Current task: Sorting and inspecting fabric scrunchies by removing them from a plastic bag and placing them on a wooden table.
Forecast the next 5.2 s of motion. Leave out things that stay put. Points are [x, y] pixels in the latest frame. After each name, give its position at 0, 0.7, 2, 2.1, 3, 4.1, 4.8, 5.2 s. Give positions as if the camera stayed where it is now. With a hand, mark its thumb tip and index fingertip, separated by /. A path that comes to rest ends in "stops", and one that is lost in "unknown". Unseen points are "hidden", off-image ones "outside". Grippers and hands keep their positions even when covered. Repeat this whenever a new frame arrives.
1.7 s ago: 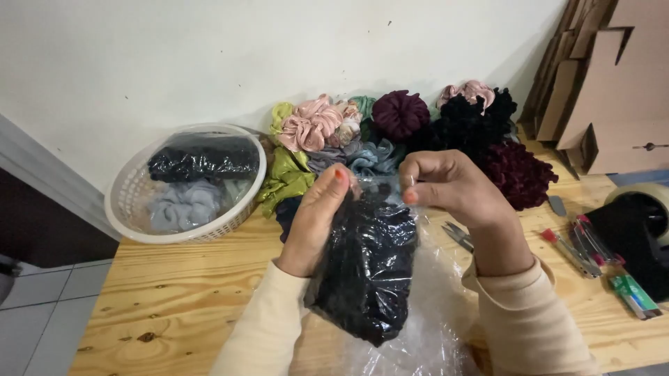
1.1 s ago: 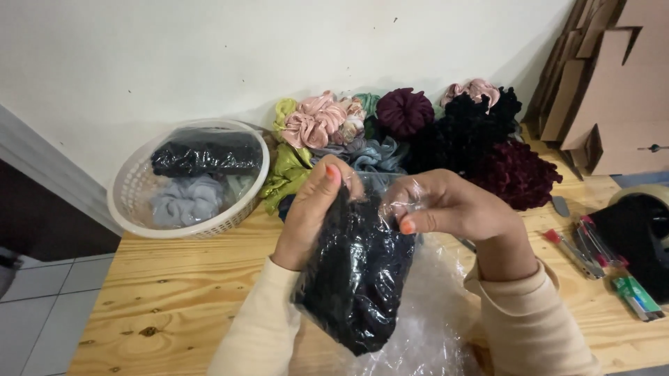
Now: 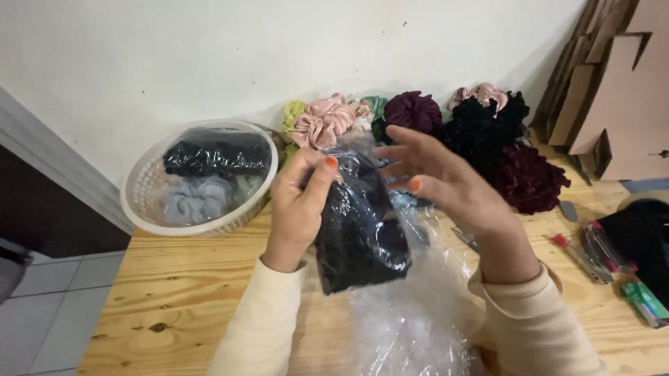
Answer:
black scrunchie in clear plastic bag: [359, 221] [357, 210] [386, 199] [387, 195] [406, 201] [396, 174] [393, 169] [398, 181]
left hand: [332, 157]/[336, 175] [312, 147]/[322, 163] [371, 203]/[341, 130] [389, 216]/[366, 141] [405, 238]/[396, 171] [378, 212]/[384, 153] [375, 207]/[378, 148] [406, 216]/[385, 151]
right hand: [403, 185]/[385, 131] [368, 252]/[344, 184] [410, 184]/[421, 169] [416, 184]/[427, 166] [431, 188]/[418, 162] [407, 183]/[409, 179] [425, 172]/[431, 133] [428, 197]/[418, 165]

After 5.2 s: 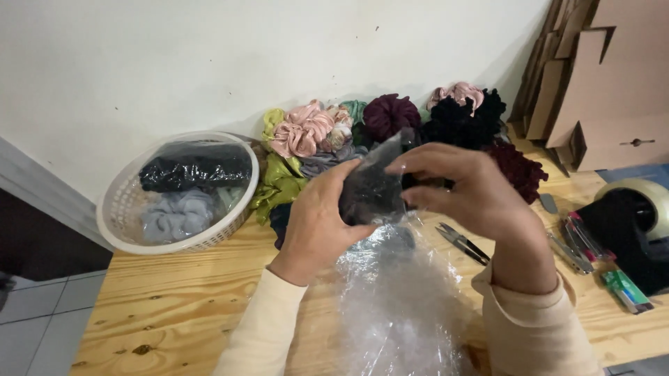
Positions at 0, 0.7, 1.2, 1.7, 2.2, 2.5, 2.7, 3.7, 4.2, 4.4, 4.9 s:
black scrunchie in clear plastic bag: [374, 188] [384, 219] [352, 191] [360, 196] [371, 184] [366, 179] [350, 198] [363, 193] [377, 178] [368, 181] [325, 159]
left hand: [385, 222]/[360, 158] [404, 260]/[385, 200] [352, 188]/[344, 162] [362, 219]/[347, 166] [384, 216]/[354, 162] [371, 204]/[350, 174] [353, 191]/[351, 171] [357, 188]/[338, 146] [386, 231]/[365, 175] [381, 210]/[357, 166] [342, 174]/[321, 150]
right hand: [403, 202]/[391, 172] [381, 212]/[378, 198] [396, 173]/[416, 93] [378, 200]/[366, 177] [402, 175]/[385, 165] [415, 174]/[400, 137] [382, 202]/[382, 121] [356, 168]/[372, 162] [374, 148]/[390, 147] [372, 159]/[379, 146] [347, 198]/[352, 179]

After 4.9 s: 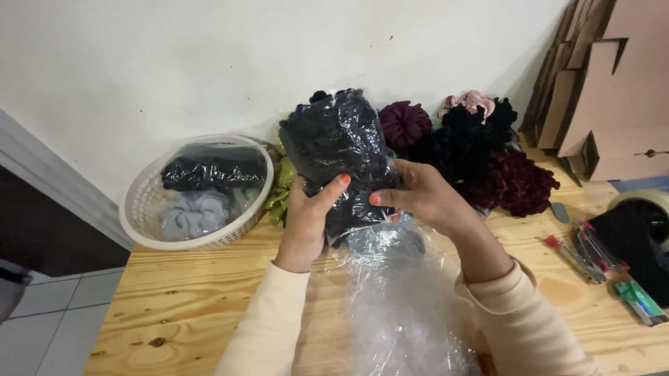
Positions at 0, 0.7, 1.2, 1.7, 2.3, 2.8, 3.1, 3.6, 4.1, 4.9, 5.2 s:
black scrunchie in clear plastic bag: [340, 162] [214, 149] [129, 164] [152, 185] [143, 180] stops
black ruffled velvet scrunchie: [460, 141] [460, 141] [460, 141] [460, 141] [460, 141] [460, 141] [460, 141] [460, 141] [462, 136] [466, 217] [382, 188]
small metal thread snips: [464, 242] [464, 242] [464, 242] [464, 242] [464, 242] [477, 235] hidden hidden hidden hidden hidden
left hand: [356, 176]/[336, 154] [247, 171]/[194, 155] [158, 166]/[82, 150] [154, 156]/[102, 143] [347, 221]/[343, 199] [359, 237]/[354, 212] [359, 236]/[350, 220] [360, 241]/[350, 234] [355, 238]/[351, 234] [408, 231]/[404, 218] [354, 192]/[350, 167]
right hand: [360, 199]/[365, 182] [388, 189]/[386, 136] [389, 207]/[371, 181] [406, 195]/[388, 163] [465, 238]/[467, 228] [464, 248]/[463, 230] [467, 246]/[470, 235] [486, 188]/[501, 175] [439, 159]/[437, 154] [418, 153]/[424, 151] [407, 186]/[418, 125]

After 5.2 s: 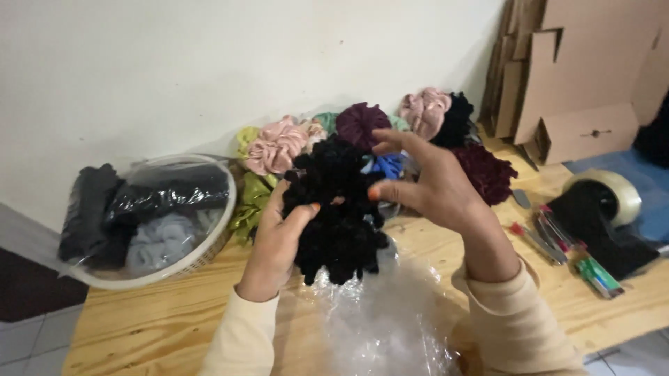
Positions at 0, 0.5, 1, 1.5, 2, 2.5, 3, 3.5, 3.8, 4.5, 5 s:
black ruffled velvet scrunchie: [337, 209] [330, 231] [311, 210] [283, 195] [279, 197] [295, 203] [295, 200] [298, 197] [302, 195] [310, 193] [327, 188]
small metal thread snips: hidden [393, 166] [378, 150] [310, 213] [310, 217] [333, 215] [323, 230] [332, 206] [335, 205] [336, 198] [344, 194]
left hand: [319, 206]/[313, 181] [279, 182]/[316, 185] [336, 210]/[313, 186] [328, 214]/[312, 185] [323, 217]/[310, 184] [315, 222]/[328, 204] [324, 206]/[306, 183] [342, 206]/[331, 214] [340, 207]/[317, 213] [333, 222]/[339, 208] [342, 223]/[344, 211]
right hand: [369, 196]/[374, 133] [391, 165]/[382, 147] [399, 159]/[387, 153] [359, 217]/[333, 192] [360, 219]/[340, 196] [369, 211]/[345, 203] [370, 229]/[340, 210] [376, 204]/[349, 188] [369, 204]/[347, 193] [380, 199]/[351, 183] [389, 197]/[362, 180]

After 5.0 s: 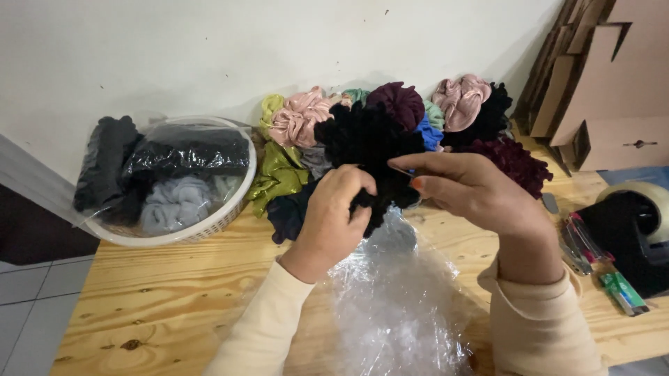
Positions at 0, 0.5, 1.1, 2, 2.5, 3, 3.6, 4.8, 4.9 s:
black ruffled velvet scrunchie: [370, 165] [356, 172] [362, 172] [352, 172] [364, 176] [361, 181] [355, 175] [363, 181] [364, 182]
small metal thread snips: [405, 172] [387, 206] [388, 178] [399, 186] [400, 175] [404, 178] [397, 189] [388, 186] [386, 186]
left hand: [368, 205]/[373, 192] [353, 194]/[372, 169] [360, 196]/[355, 187] [372, 181]/[343, 182] [341, 183]/[353, 166] [363, 187]/[346, 185] [357, 182]/[352, 157] [359, 186]/[352, 163] [353, 185]/[349, 164]
right hand: [426, 183]/[398, 162] [399, 207]/[366, 191] [408, 188]/[385, 170] [416, 193]/[388, 177] [414, 180]/[385, 165] [420, 180]/[387, 169] [407, 196]/[378, 185] [402, 196]/[378, 182] [400, 194]/[376, 182]

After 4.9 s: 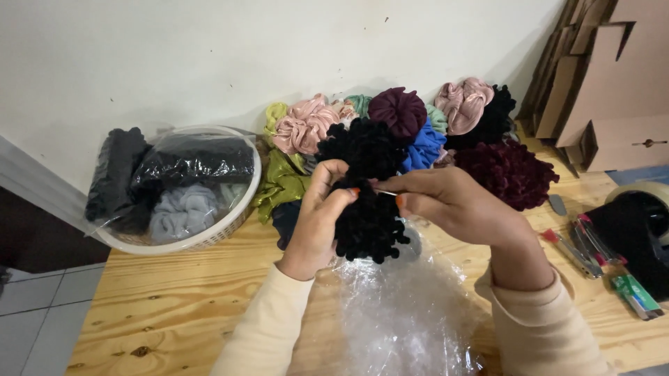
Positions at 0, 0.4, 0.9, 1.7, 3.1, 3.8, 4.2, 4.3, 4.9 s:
black ruffled velvet scrunchie: [366, 188] [368, 188] [357, 182] [359, 174] [368, 181] [370, 185] [372, 188] [372, 186] [372, 181]
small metal thread snips: [388, 192] [394, 195] [409, 193] [396, 205] [390, 215] [397, 199] [410, 187] [412, 188] [392, 196]
left hand: [355, 192]/[351, 170] [347, 190]/[349, 174] [355, 201]/[350, 180] [363, 203]/[353, 186] [356, 188]/[344, 168] [359, 189]/[354, 166] [358, 180]/[366, 183] [368, 188]/[358, 195] [368, 199]/[356, 201]
right hand: [402, 200]/[378, 188] [409, 203]/[378, 183] [423, 201]/[394, 182] [410, 209]/[384, 177] [404, 219]/[368, 179] [413, 206]/[384, 181] [423, 192]/[391, 179] [426, 192]/[395, 180] [412, 204]/[386, 190]

